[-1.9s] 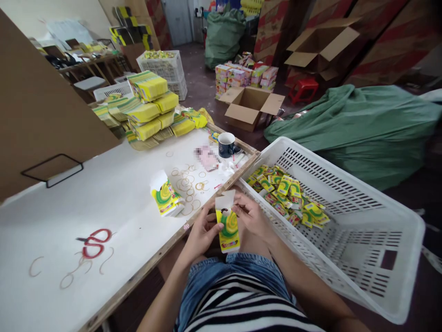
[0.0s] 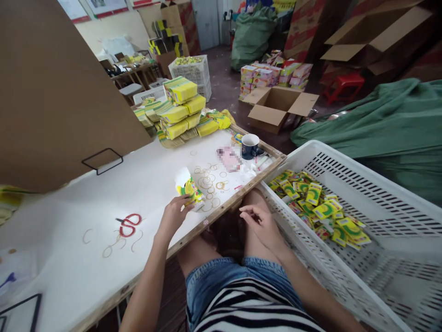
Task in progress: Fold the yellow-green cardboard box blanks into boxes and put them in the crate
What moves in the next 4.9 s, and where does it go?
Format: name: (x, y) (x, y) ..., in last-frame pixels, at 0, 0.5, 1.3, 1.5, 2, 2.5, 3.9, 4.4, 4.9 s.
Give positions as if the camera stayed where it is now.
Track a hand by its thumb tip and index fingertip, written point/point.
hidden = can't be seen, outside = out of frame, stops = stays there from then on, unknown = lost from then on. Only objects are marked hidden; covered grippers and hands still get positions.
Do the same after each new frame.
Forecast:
yellow-green cardboard box blank: (187, 189) (235, 216) (235, 218) (238, 219) (246, 219) (252, 231) hidden hidden hidden
yellow-green cardboard box blank: hidden (189, 189) (189, 189) (189, 189) (189, 189) (189, 189) (188, 189) (233, 206) (238, 223)
left hand: (192, 203)/(193, 200) (228, 231)/(230, 219) (232, 213)/(236, 211) (234, 211)/(232, 208) (240, 224)/(232, 200) (246, 230)/(239, 205) (199, 204)/(193, 192) (227, 234)/(237, 228) (232, 222)/(242, 214)
right hand: (243, 213)/(240, 211) (243, 213)/(240, 213) (239, 220)/(239, 215) (240, 217)/(241, 219) (247, 217)/(246, 199) (254, 210)/(250, 199) (286, 197)/(285, 190) (243, 210)/(238, 213) (242, 222)/(241, 218)

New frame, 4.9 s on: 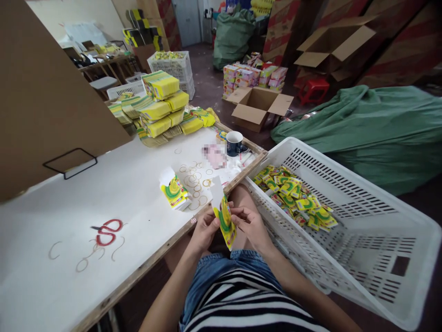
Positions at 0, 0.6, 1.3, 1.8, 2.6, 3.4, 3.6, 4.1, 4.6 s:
yellow-green cardboard box blank: (225, 219) (227, 219) (236, 226) (233, 221) (232, 221) hidden hidden hidden hidden
left hand: (219, 219)/(228, 210) (224, 210)/(223, 208) (234, 227)/(227, 206) (232, 220)/(229, 204) (230, 219)/(226, 201) (182, 203)/(180, 197) (185, 204)/(181, 198) (185, 204)/(185, 202) (183, 208)/(181, 201)
right hand: (229, 218)/(228, 215) (229, 214)/(231, 217) (239, 210)/(236, 213) (237, 214)/(232, 202) (235, 210)/(231, 202) (239, 251)/(224, 249) unknown

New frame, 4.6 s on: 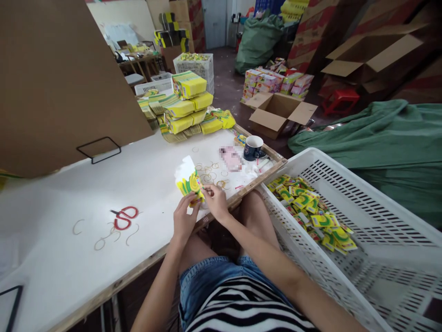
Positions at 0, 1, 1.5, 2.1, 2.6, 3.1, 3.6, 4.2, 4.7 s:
yellow-green cardboard box blank: (189, 184) (227, 213) (232, 206) (243, 218) (249, 224) (249, 219) (250, 218) hidden hidden
yellow-green cardboard box blank: hidden (192, 185) (192, 185) (192, 185) (192, 185) (192, 185) (192, 185) (191, 184) (242, 200)
left hand: (199, 203)/(197, 197) (220, 216)/(227, 210) (227, 204)/(224, 198) (239, 221)/(232, 193) (244, 222)/(234, 195) (247, 217)/(243, 201) (248, 215)/(241, 199) (199, 196)/(197, 192) (243, 232)/(255, 226)
right hand: (204, 190)/(202, 188) (235, 208)/(235, 207) (236, 209)/(238, 212) (249, 212)/(244, 196) (252, 208)/(248, 212) (250, 211)/(248, 201) (253, 207)/(246, 200) (272, 200)/(267, 198) (252, 208)/(248, 204)

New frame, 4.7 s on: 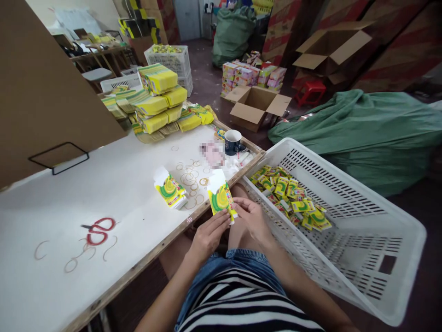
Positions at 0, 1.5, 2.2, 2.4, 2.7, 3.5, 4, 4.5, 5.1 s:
yellow-green cardboard box blank: (221, 198) (232, 220) (233, 219) (232, 215) (233, 215) hidden hidden hidden hidden
yellow-green cardboard box blank: (168, 188) (168, 188) (168, 188) (168, 188) (168, 188) (170, 188) (165, 186) (213, 202) (219, 216)
left hand: (225, 230)/(235, 222) (230, 222)/(225, 203) (231, 217)/(225, 202) (231, 215)/(226, 201) (233, 215)/(228, 199) (185, 199)/(175, 186) (172, 199)/(166, 204) (215, 222)/(211, 231) (217, 212)/(224, 212)
right hand: (232, 205)/(229, 201) (237, 208)/(230, 206) (242, 206)/(235, 202) (236, 211)/(232, 200) (235, 210)/(233, 197) (267, 188)/(265, 182) (235, 202)/(231, 201) (215, 211)/(207, 196) (225, 208)/(229, 192)

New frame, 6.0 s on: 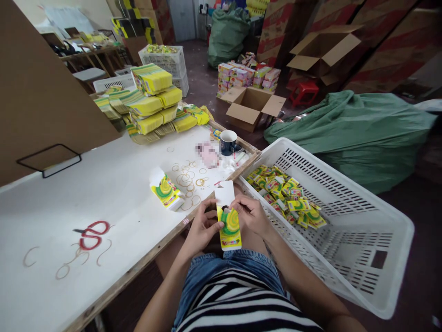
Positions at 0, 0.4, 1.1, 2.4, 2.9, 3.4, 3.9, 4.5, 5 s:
yellow-green cardboard box blank: (229, 222) (226, 216) (246, 196) hidden hidden hidden hidden hidden hidden
yellow-green cardboard box blank: (164, 189) (164, 189) (164, 189) (160, 190) (196, 209) (207, 208) (216, 226) (223, 225) (225, 217)
left hand: (226, 225)/(219, 202) (224, 216)/(222, 201) (216, 210)/(212, 193) (172, 207)/(175, 204) (194, 210)/(200, 199) (204, 206)/(201, 196) (216, 225)/(210, 206) (221, 222)/(217, 201) (223, 216)/(220, 200)
right hand: (232, 205)/(230, 212) (232, 207)/(227, 198) (252, 194)/(252, 189) (176, 192)/(175, 190) (201, 206)/(203, 202) (210, 206)/(214, 207) (223, 209)/(217, 201) (229, 203)/(225, 188) (227, 211)/(225, 199)

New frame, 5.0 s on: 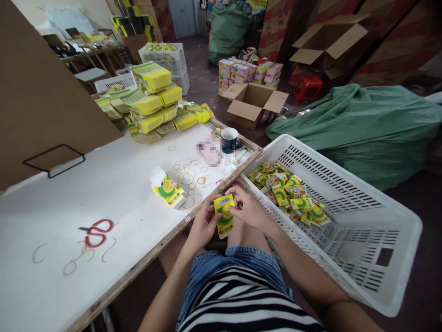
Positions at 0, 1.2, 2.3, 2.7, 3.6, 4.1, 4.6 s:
yellow-green cardboard box blank: (166, 188) (167, 190) (165, 192) (196, 208) (216, 208) (223, 218) (225, 212)
left hand: (224, 213)/(221, 198) (181, 203)/(174, 193) (171, 207)/(172, 200) (188, 206)/(197, 198) (214, 210)/(205, 188) (220, 219)/(209, 192) (223, 213)/(220, 195)
right hand: (228, 208)/(226, 197) (231, 197)/(228, 196) (183, 193)/(180, 191) (203, 202)/(205, 201) (221, 204)/(220, 186) (226, 198)/(224, 195) (225, 206)/(222, 193)

